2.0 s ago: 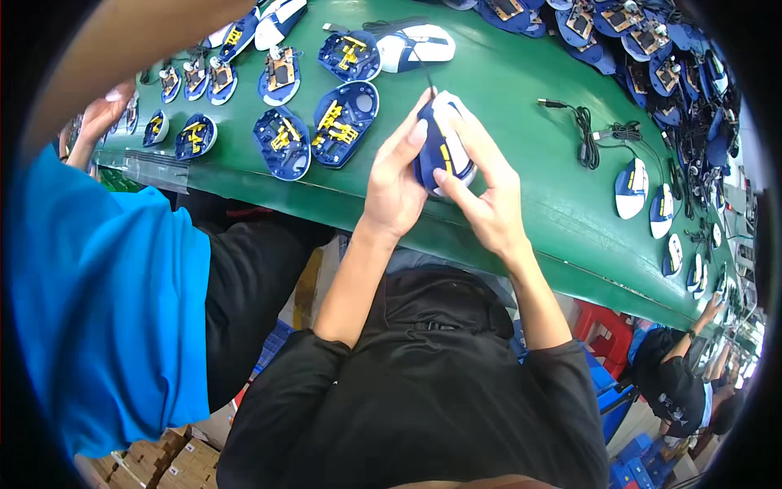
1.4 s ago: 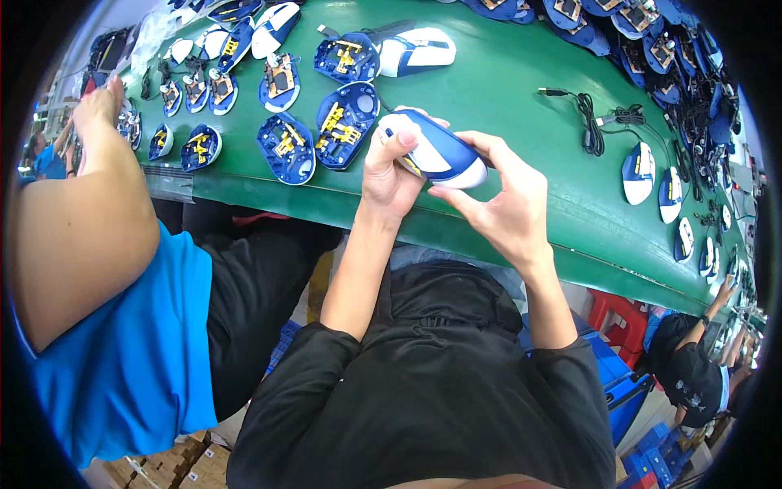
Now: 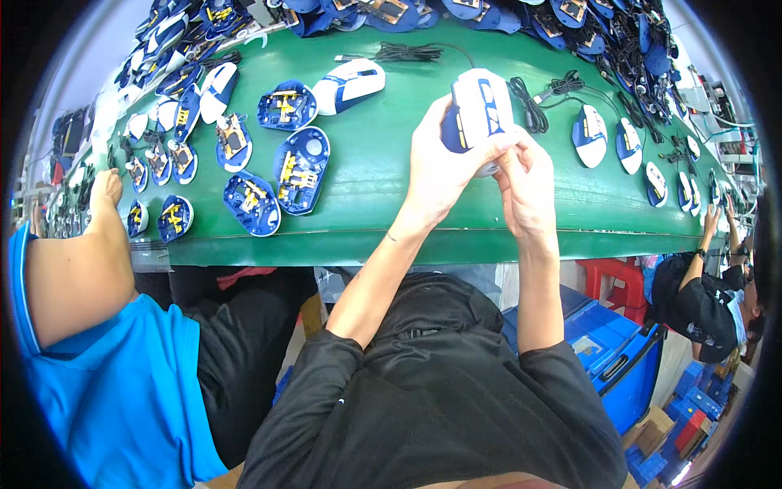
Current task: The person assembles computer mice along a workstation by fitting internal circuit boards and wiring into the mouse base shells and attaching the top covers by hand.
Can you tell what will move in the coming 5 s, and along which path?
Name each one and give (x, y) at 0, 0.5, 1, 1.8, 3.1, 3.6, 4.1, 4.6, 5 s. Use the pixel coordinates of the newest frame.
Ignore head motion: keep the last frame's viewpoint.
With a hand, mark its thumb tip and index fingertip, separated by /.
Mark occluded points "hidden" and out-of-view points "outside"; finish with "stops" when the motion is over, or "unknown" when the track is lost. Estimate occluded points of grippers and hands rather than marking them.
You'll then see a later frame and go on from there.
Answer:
white and blue wired mouse: (479, 116) (539, 138) (552, 143) stops
white and blue mouse top cover: (349, 86) (349, 86) (337, 87) outside hidden hidden hidden hidden hidden
blue mouse cover with yellow inserts: (301, 170) (312, 151) (324, 132) (318, 140) hidden hidden hidden hidden hidden
blue mouse cover with yellow inserts: (287, 106) (287, 106) (287, 106) (286, 116) hidden outside outside hidden hidden
white and blue mouse top cover with yellow inserts: (252, 203) (252, 203) (252, 203) (252, 203) (252, 203) (252, 203) (252, 203) (272, 181) (306, 201)
left hand: (510, 143)/(481, 102) (331, 119)/(311, 97) (341, 122)/(299, 104) (330, 135)/(318, 138) unknown
right hand: (494, 140)/(489, 119) (549, 137)/(560, 135) (362, 96)/(338, 59) outside (418, 119)/(412, 104) (422, 121)/(418, 106) (427, 120)/(421, 105) (435, 113)/(431, 100) (321, 198)/(319, 173)

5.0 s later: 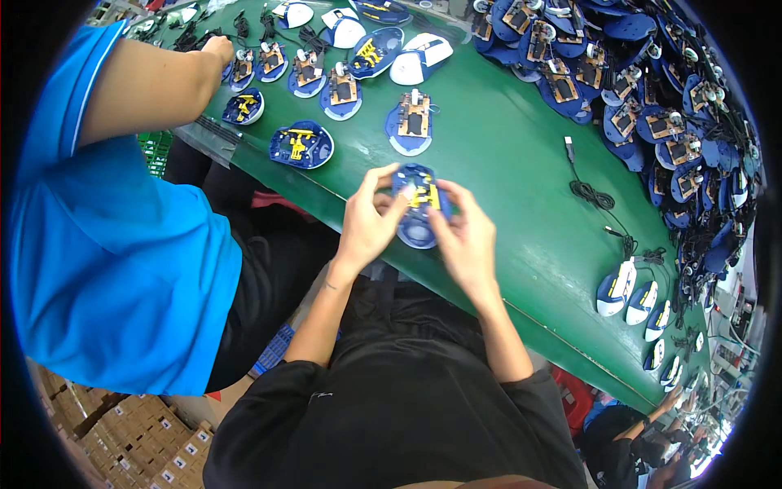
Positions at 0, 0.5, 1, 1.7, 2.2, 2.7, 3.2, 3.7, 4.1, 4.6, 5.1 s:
white and blue mouse top cover with yellow inserts: (418, 205) (547, 207) (549, 217) (562, 208) (520, 219) (447, 189) (434, 176) (455, 198) (570, 223) (570, 238) (570, 238)
blue mouse base with circuit board: (411, 122) (419, 129) (430, 185) (426, 187) (445, 197) (427, 192) (418, 190) (441, 211) hidden hidden hidden
white and blue mouse top cover: (420, 59) (420, 59) (420, 59) (420, 59) (420, 59) (420, 59) (420, 59) (420, 59) (420, 59) (484, 124) (494, 138)
blue mouse base with circuit board: (341, 93) (341, 93) (341, 93) (341, 93) (341, 93) (341, 93) (341, 93) (341, 93) (341, 93) (357, 88) (341, 124)
left hand: (407, 191)/(391, 161) (432, 122)/(400, 107) (433, 155)/(447, 149) (439, 164)/(441, 140) (458, 174)/(461, 156) (421, 161)/(457, 157) (412, 154)/(444, 141) (443, 181)/(452, 154) (344, 105)/(323, 92) (372, 86)/(343, 70) (368, 111)/(374, 85)
right hand: (433, 212)/(441, 188) (550, 201)/(571, 185) (464, 179)/(467, 170) (548, 219)/(578, 196) (515, 217)/(539, 191) (433, 205)/(453, 162) (439, 204)/(479, 174) (447, 227)/(478, 204) (541, 203)/(575, 195) (481, 139)/(507, 116) (434, 69)/(442, 58)

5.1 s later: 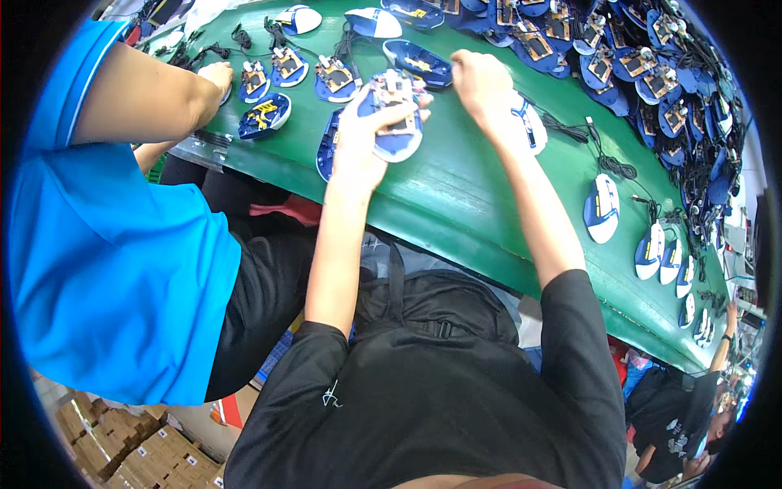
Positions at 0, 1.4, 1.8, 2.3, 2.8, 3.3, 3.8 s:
white and blue mouse top cover: (527, 122) (527, 122) (527, 122) (527, 122) (527, 122) (527, 122) (518, 153)
blue mouse base with circuit board: (393, 114) (410, 190) (400, 189) (400, 171) (390, 158) (418, 164) (422, 162)
left hand: (408, 104)/(407, 82) (401, 162)/(406, 158) (389, 156)/(390, 144) (377, 138)/(403, 135) (368, 138)/(381, 124) (430, 150)/(423, 129) (438, 152)/(429, 126)
right hand: (450, 67)/(456, 56) (404, 156)/(415, 131) (402, 148)/(426, 116) (411, 171)/(422, 162) (398, 170)/(406, 172) (498, 144)/(534, 114) (517, 154)/(528, 130)

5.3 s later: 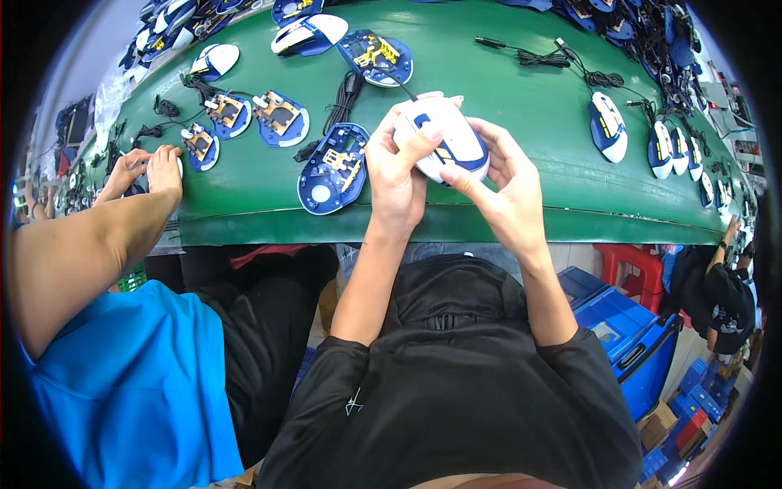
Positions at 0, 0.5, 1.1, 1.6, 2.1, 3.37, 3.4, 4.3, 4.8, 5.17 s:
white and blue mouse top cover: (442, 138) (430, 169) (426, 167) (442, 125) (600, 30) (564, 137) stops
left hand: (438, 128)/(435, 99) (396, 169)/(412, 133) (390, 172)/(403, 132) (447, 149)/(442, 114) (389, 155)/(368, 117) (331, 8)/(287, 7) (327, 6)/(287, 7) (315, 11)/(290, 8) (313, 2)/(294, 0) (300, 8)/(281, 5)
right hand: (442, 179)/(464, 125) (440, 210)/(460, 144) (438, 201)/(448, 146) (481, 131)/(454, 132) (656, 74)/(615, 37) (386, 85)/(364, 45) (386, 85)/(362, 44) (384, 73)/(366, 38) (384, 68)/(368, 35) (377, 62)/(371, 21)

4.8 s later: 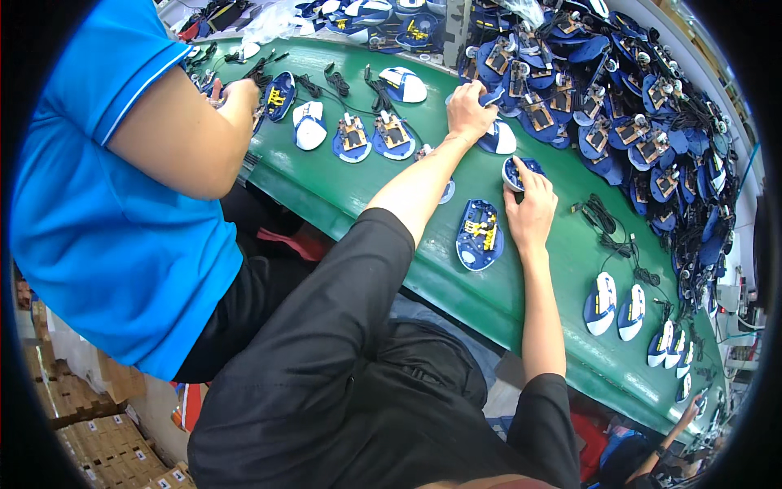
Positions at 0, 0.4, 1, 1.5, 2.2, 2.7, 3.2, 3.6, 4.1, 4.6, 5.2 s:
white and blue mouse top cover with yellow inserts: (479, 235) (479, 235) (479, 235) (479, 235) (479, 235) (499, 209) (498, 223) (431, 173) (437, 172) (454, 71) (596, 251)
blue mouse base with circuit board: (435, 172) (435, 172) (435, 172) (435, 172) (448, 180) (432, 194) (432, 195) (420, 182) (431, 189) hidden hidden
white and blue mouse top cover with yellow inserts: (522, 174) (522, 171) (399, 134) (385, 129) stops
blue mouse cover with yellow inserts: (485, 97) (478, 92) (349, 119) (336, 137) (339, 154) stops
white and blue mouse top cover: (496, 137) (496, 137) (496, 137) (496, 137) (515, 157) stops
left hand: (493, 104)/(484, 93) (485, 103)/(475, 89) (351, 142)/(352, 120) (358, 157)/(345, 141) (464, 184)/(438, 155) (450, 189)/(438, 163) (416, 171)/(444, 163) (401, 160)/(432, 155) (429, 161)/(448, 156) (442, 136)/(431, 111) (422, 153)/(424, 134)
right hand: (511, 189)/(518, 160) (512, 182)/(528, 152) (401, 108)/(399, 116) (472, 130)/(482, 104) (510, 173)/(525, 144) (488, 244)/(500, 203) (491, 251)/(507, 220) (427, 200)/(445, 165) (449, 198)/(478, 168) (490, 63)/(476, 63) (611, 290)/(618, 264)

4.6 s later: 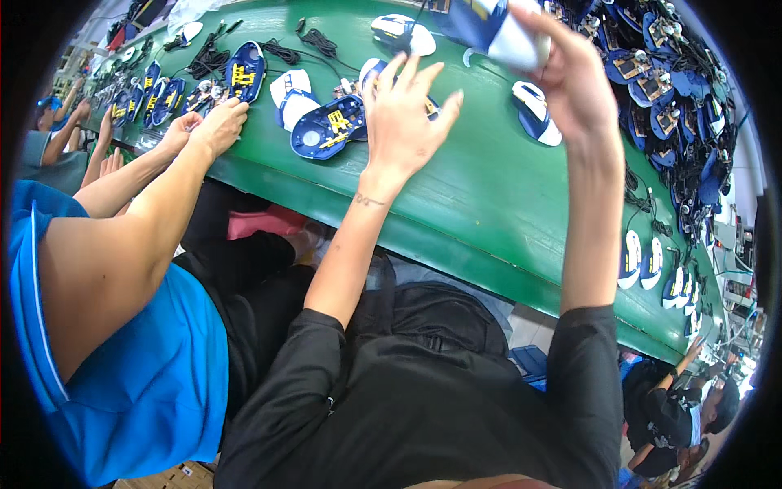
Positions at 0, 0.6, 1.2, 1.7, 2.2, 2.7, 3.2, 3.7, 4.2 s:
white and blue mouse top cover with yellow inserts: (499, 29) (633, 227) (577, 254) (603, 228) (604, 235) stops
white and blue mouse top cover: (536, 112) (536, 112) (536, 112) (536, 112) (515, 89) (437, 113) (375, 103) (299, 114) (268, 118)
left hand: (458, 96)/(438, 65) (429, 114)/(428, 91) (424, 169)/(434, 156) (431, 148)/(444, 129) (424, 145)/(435, 126) (419, 107)/(432, 89) (385, 117)/(374, 81) (266, 89)/(307, 68) (236, 100)/(273, 78)
right hand: (531, 17)/(503, 13) (644, 263)/(647, 232) (551, 264)/(591, 243) (590, 219)/(622, 207) (501, 95)/(525, 67) (439, 155)/(462, 91) (413, 169)/(437, 109) (430, 145)/(434, 122) (431, 140)/(440, 120)

